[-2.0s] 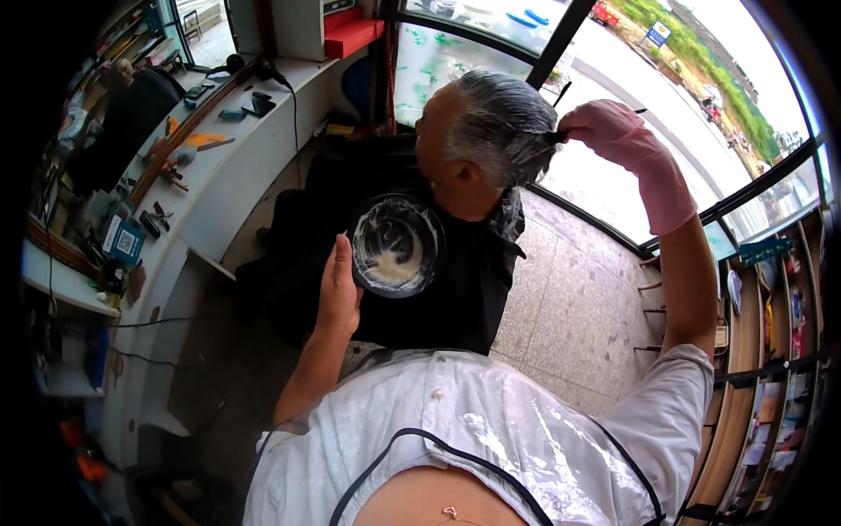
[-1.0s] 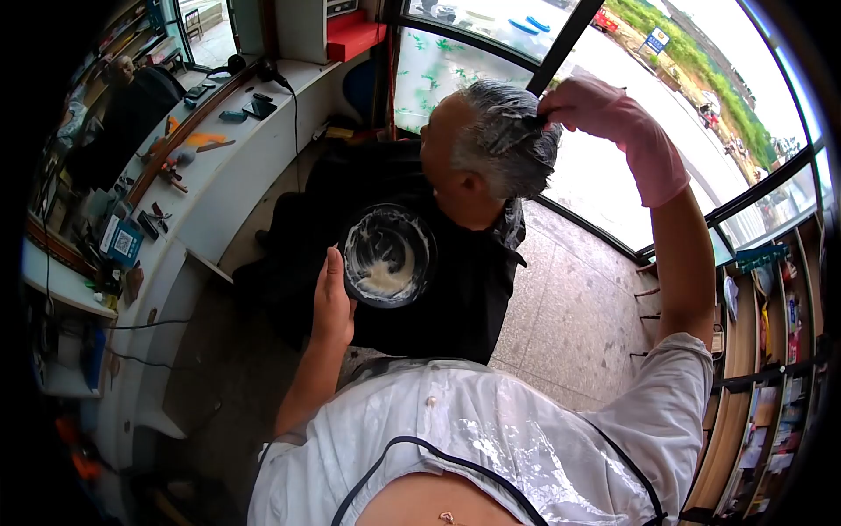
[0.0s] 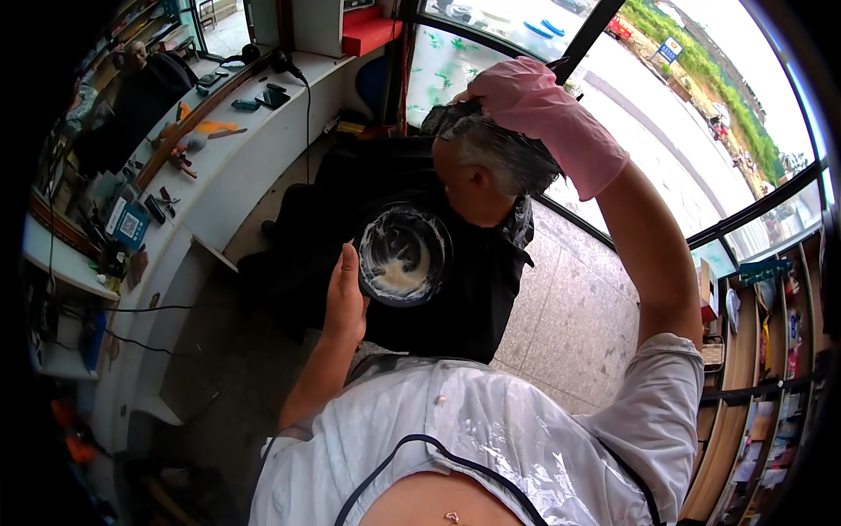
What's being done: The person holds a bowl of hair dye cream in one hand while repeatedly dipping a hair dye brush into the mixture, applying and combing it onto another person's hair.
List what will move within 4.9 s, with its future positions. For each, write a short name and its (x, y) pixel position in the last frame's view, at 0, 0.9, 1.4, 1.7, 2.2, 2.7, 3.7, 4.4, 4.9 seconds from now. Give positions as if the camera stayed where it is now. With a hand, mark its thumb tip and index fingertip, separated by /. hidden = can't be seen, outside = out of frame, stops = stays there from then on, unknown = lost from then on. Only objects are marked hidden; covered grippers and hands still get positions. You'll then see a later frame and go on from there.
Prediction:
black hair dye brush with comb: (473, 108) (597, 132) (470, 129) (516, 127) (615, 172) (518, 155) (489, 151) (490, 136) (511, 134)
right hand: (489, 99)/(485, 97) (609, 130)/(608, 122) (482, 118)/(479, 118) (524, 109)/(524, 111) (628, 172)/(627, 174) (528, 165)/(533, 163) (503, 153)/(505, 148) (511, 133)/(516, 131) (520, 134)/(532, 143)

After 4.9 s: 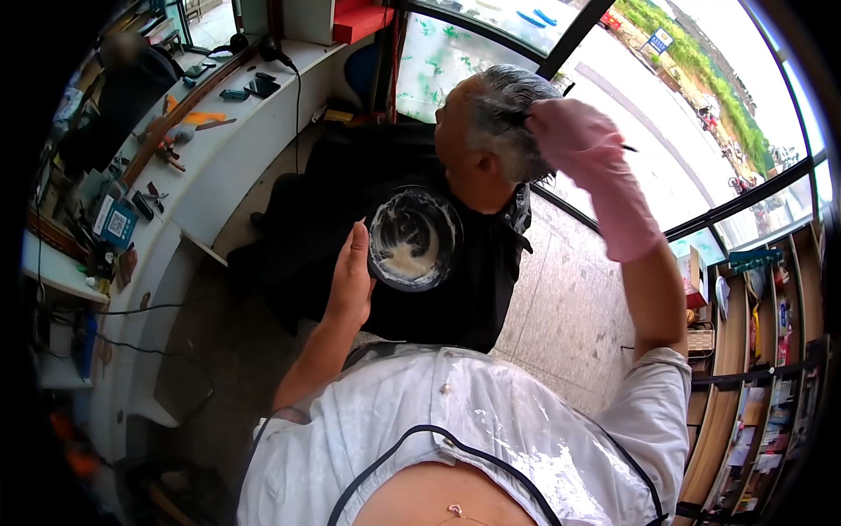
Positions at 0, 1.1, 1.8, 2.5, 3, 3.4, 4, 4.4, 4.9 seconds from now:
black hair dye brush with comb: (524, 118) (541, 119) (562, 148) (561, 161) (534, 174) (523, 180) (523, 194) (577, 168) (494, 52)
left hand: (354, 225)/(379, 227) (354, 224)/(380, 226) (355, 222)/(378, 226) (357, 223)/(378, 223) (359, 222)/(375, 224) (360, 220)/(374, 221) (362, 223)/(381, 225) (357, 228)/(377, 229) (355, 244)/(374, 237)
right hand: (534, 119)/(544, 128) (545, 117)/(554, 131) (563, 148)/(565, 155) (561, 165)/(564, 162) (541, 183)/(547, 177) (536, 194)/(540, 188) (533, 201)/(538, 194) (582, 194)/(582, 173) (510, 51)/(497, 45)

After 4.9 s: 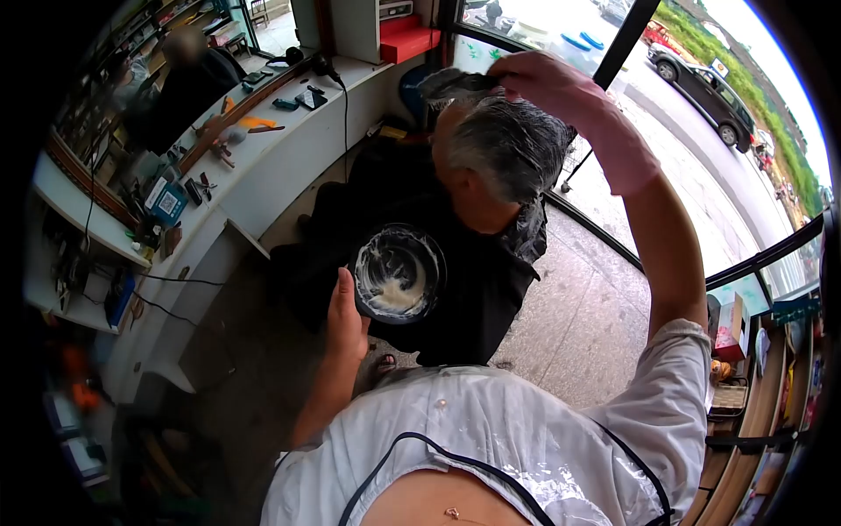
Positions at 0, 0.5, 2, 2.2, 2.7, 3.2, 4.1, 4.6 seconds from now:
black hair dye brush with comb: (486, 83) (516, 115) (513, 150) (552, 172) (420, 108) (463, 116) (447, 150) (532, 183)
right hand: (501, 82)/(492, 74) (532, 111)/(521, 108) (531, 142)/(528, 141) (562, 161)/(564, 165) (441, 88)/(439, 91) (487, 103)/(482, 100) (470, 86)/(470, 87) (549, 195)/(537, 185)

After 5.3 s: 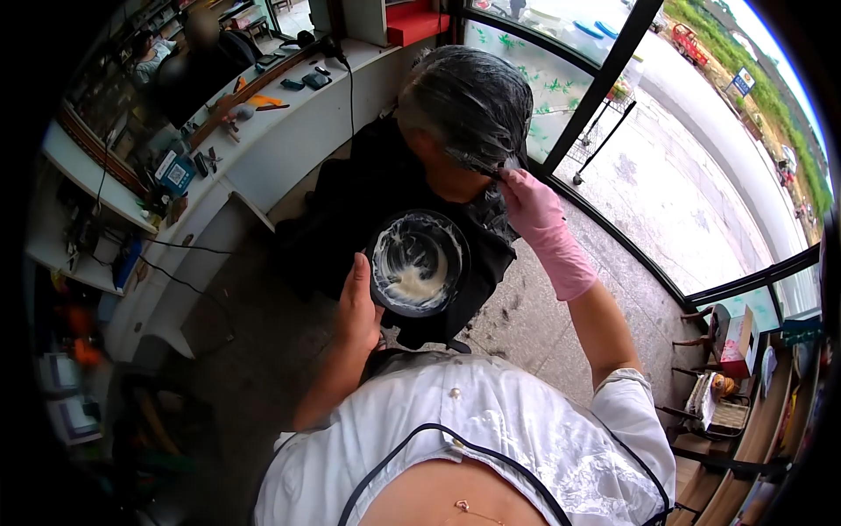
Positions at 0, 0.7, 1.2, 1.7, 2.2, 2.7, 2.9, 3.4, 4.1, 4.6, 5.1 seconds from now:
black hair dye brush with comb: (495, 174) (523, 183) (486, 174) (522, 162) (540, 128) (534, 98) (499, 94) (514, 123) (501, 130) (523, 132) (514, 108)
right hand: (505, 185)/(503, 173) (528, 192)/(526, 182) (505, 188)/(504, 177) (537, 174)/(532, 161) (540, 147)/(542, 145) (549, 113)/(531, 85) (521, 98)/(475, 81) (546, 124)/(501, 112) (491, 131)/(510, 115) (535, 134)/(514, 125) (541, 103)/(507, 100)

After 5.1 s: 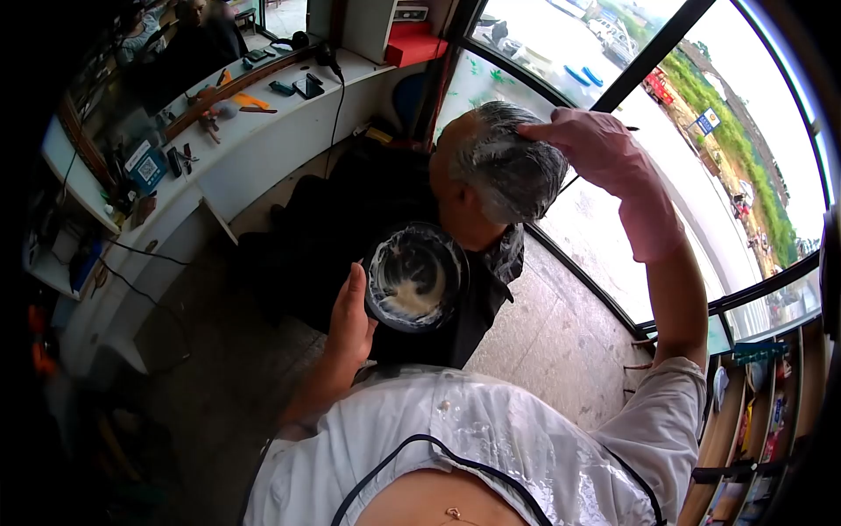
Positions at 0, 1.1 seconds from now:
black hair dye brush with comb: (531, 135) (507, 100)
right hand: (556, 134)/(526, 127) (529, 104)/(519, 92)

